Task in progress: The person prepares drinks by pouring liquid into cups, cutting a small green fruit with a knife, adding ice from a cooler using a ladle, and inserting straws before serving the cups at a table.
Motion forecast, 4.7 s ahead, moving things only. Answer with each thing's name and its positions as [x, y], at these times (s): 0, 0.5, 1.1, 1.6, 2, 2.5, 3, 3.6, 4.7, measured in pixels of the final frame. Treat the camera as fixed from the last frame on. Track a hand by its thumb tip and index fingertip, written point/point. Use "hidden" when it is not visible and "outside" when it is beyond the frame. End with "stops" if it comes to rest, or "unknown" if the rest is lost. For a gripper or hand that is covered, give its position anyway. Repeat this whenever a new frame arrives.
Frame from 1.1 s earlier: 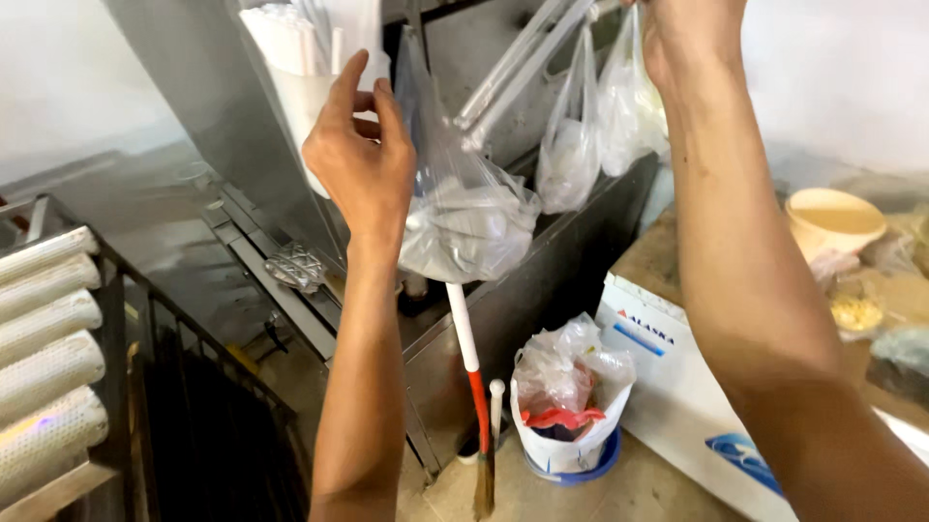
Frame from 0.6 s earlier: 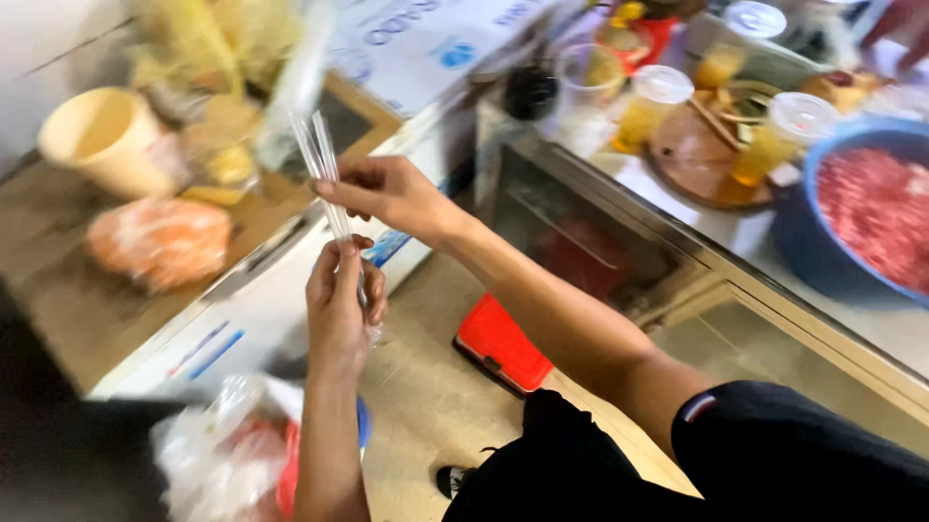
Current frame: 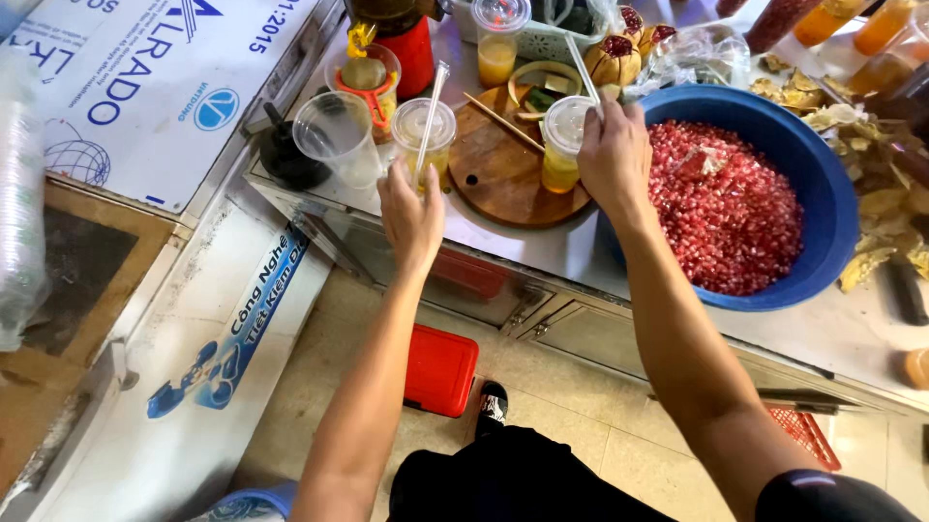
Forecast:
lidded plastic cup of yellow drink: [424, 142] [424, 142] [435, 142] [434, 143] [434, 145] [474, 152] [897, 423] outside outside
lidded plastic cup of yellow drink: [566, 142] [557, 144] [548, 174] [552, 245] [572, 273] [703, 369] outside outside outside
wrapped white straw: [430, 123] [436, 100] [440, 95] [433, 88] [434, 86] [483, 84] outside outside outside
wrapped white straw: [586, 80] [556, 95] [550, 126] [563, 193] [586, 220] [742, 317] outside outside outside
left hand: [433, 169]/[403, 154] [453, 141]/[390, 85] [458, 161]/[412, 82] [459, 155]/[414, 125] [465, 155]/[444, 67] [492, 163]/[495, 83] outside outside outside
right hand: [585, 118]/[592, 101] [528, 144]/[586, 79] [530, 180]/[578, 115] [530, 246]/[591, 188] [548, 278]/[620, 222] [683, 367]/[772, 325] outside outside outside

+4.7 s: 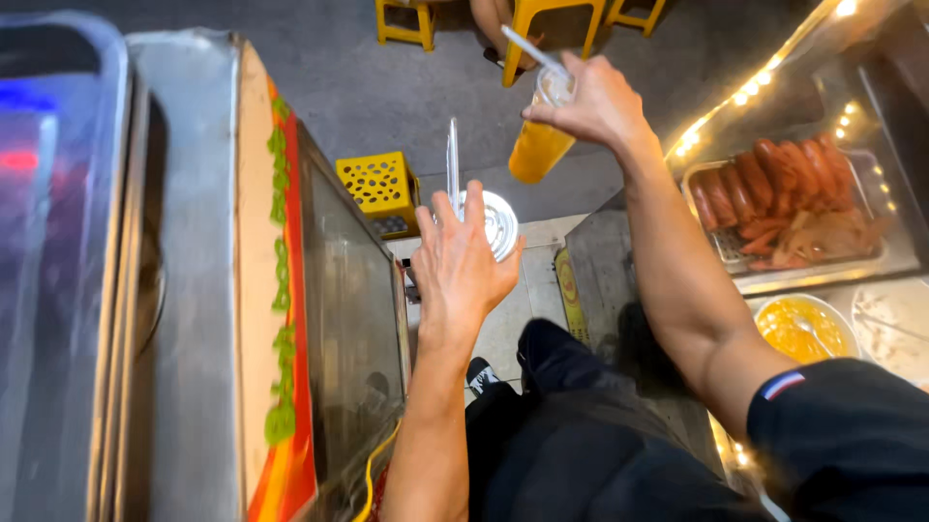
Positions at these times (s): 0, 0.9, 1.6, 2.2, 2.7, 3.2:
lidded plastic cup of yellow drink: [491, 229] outside outside outside outside outside
lidded plastic cup of yellow drink: [546, 128] outside outside outside stops
wrapped white straw: [453, 167] outside outside outside outside hidden
wrapped white straw: [543, 58] hidden outside outside stops
left hand: [519, 241]/[470, 183] outside outside outside outside outside
right hand: [529, 117]/[561, 73] outside outside outside outside outside

